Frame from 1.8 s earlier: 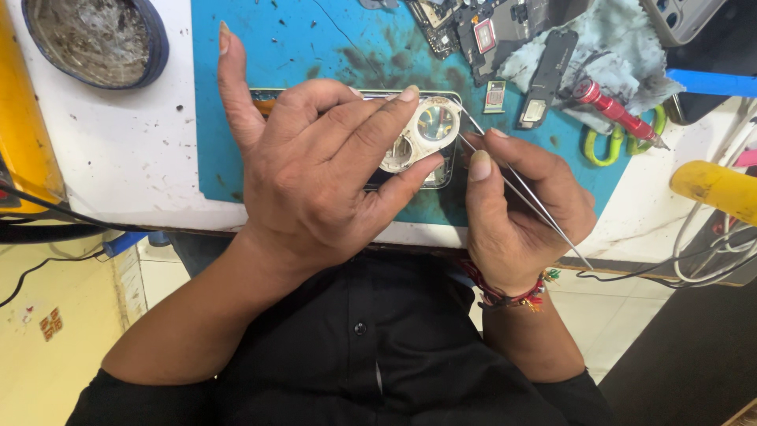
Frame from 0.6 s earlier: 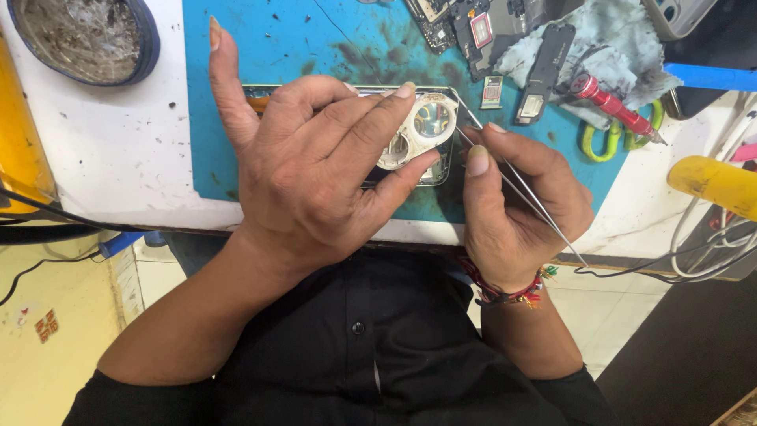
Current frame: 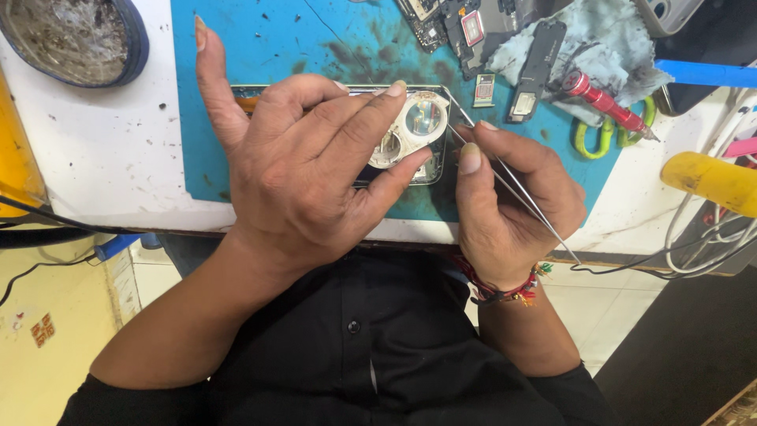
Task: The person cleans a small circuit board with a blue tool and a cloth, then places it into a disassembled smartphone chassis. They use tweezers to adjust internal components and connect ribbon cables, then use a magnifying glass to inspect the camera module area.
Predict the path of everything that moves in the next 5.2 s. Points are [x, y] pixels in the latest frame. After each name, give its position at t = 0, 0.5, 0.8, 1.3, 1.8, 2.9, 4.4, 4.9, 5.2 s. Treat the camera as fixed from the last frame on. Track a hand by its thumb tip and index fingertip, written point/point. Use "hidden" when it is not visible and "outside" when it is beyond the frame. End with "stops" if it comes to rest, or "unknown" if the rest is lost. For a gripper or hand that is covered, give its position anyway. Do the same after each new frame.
white double-lens magnifying loupe: [409, 129] [410, 128] [410, 130] [409, 131] [409, 132] hidden [305, 230] [307, 212] [355, 226]
metal tweezers: [510, 185] [511, 184] [511, 184] [510, 186] [511, 186] [512, 186] [436, 218] [452, 125] [445, 154]
open smartphone chassis: [342, 134] [342, 134] [342, 134] [342, 134] [342, 134] [342, 134] [321, 126] [329, 144] [339, 126]
orange and black flex ribbon cable: [248, 104] [248, 104] [248, 104] [248, 104] [248, 104] [248, 104] [313, 49] [334, 67] [378, 135]
right hand: [472, 151]/[486, 138] [474, 152]/[486, 139] [474, 152]/[485, 141] [475, 151]/[486, 140] [474, 153]/[485, 141] [473, 150]/[486, 137] [351, 227]/[431, 174] [407, 141]/[427, 91] [426, 125]/[405, 130]

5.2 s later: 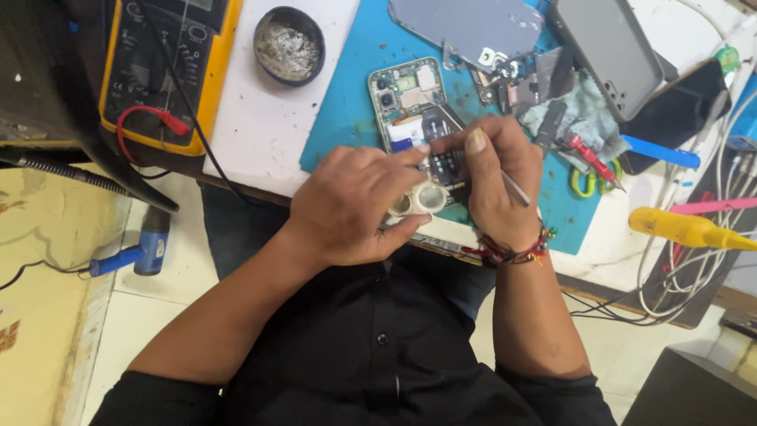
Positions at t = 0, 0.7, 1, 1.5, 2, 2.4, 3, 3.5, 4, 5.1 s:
white double-lens magnifying loupe: [419, 199] [420, 201] [418, 202] [417, 200] [416, 201] [407, 193] [396, 167] [434, 130] [432, 132] [428, 134]
metal tweezers: [485, 156] [530, 141] [445, 113] [441, 109] [459, 79] [573, 71] [581, 256] [579, 220] [502, 177] [498, 170]
open smartphone chassis: [418, 133] [418, 135] [418, 135] [418, 135] [418, 135] [418, 135] [418, 135] [418, 135] [433, 154] [427, 152]
orange and black flex ribbon cable: [441, 142] [438, 144] [440, 156] [441, 155] [446, 153] [645, 59] stops
left hand: [422, 220]/[416, 177] [421, 219]/[422, 178] [420, 220]/[420, 180] [419, 218]/[421, 177] [418, 221]/[418, 179] [418, 205]/[404, 164] [412, 181]/[396, 137] [440, 149]/[435, 108] stops
right hand: [478, 134]/[458, 142] [502, 95]/[510, 58] [426, 114]/[433, 98] [426, 116]/[439, 103] [432, 122]/[443, 115] [589, 102]/[589, 95] [589, 220]/[563, 181] [638, 219]/[540, 181] [475, 152]/[488, 134] [479, 152]/[481, 130]

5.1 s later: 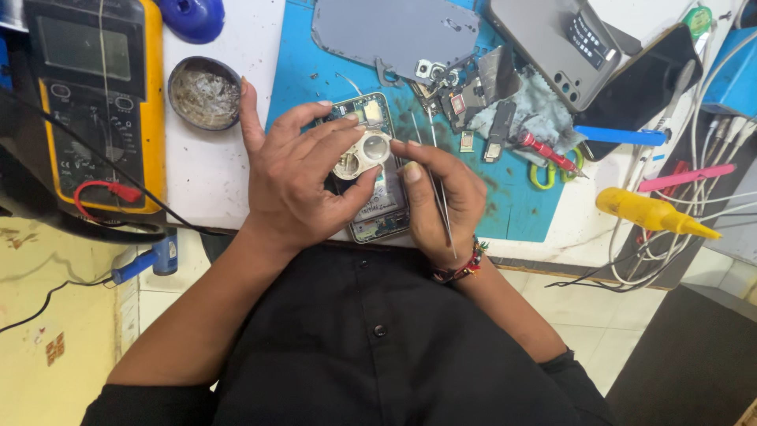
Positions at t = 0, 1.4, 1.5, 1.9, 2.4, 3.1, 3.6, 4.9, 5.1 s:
white double-lens magnifying loupe: [362, 155] [365, 155] [364, 156] [363, 155] [334, 160] [342, 160] [352, 165] [352, 159] [352, 159]
metal tweezers: [436, 183] [437, 181] [437, 182] [439, 182] [424, 191] [451, 199] [438, 190] [423, 185] [423, 184]
open smartphone chassis: [371, 167] [371, 167] [371, 167] [371, 167] [380, 168] [385, 159] [390, 154] stops
left hand: [379, 167]/[361, 133] [381, 168]/[364, 132] [377, 169]/[363, 131] [377, 165]/[357, 129] [350, 172]/[327, 135] [358, 179]/[338, 140] [364, 179]/[346, 143] [366, 173]/[342, 139] [366, 172]/[343, 139]
right hand: [415, 167]/[414, 145] [417, 169]/[415, 150] [417, 169]/[415, 151] [415, 168]/[422, 144] [385, 222]/[405, 143] [426, 200]/[444, 145] [410, 168]/[419, 151] [401, 168]/[408, 163] [401, 166]/[408, 161]

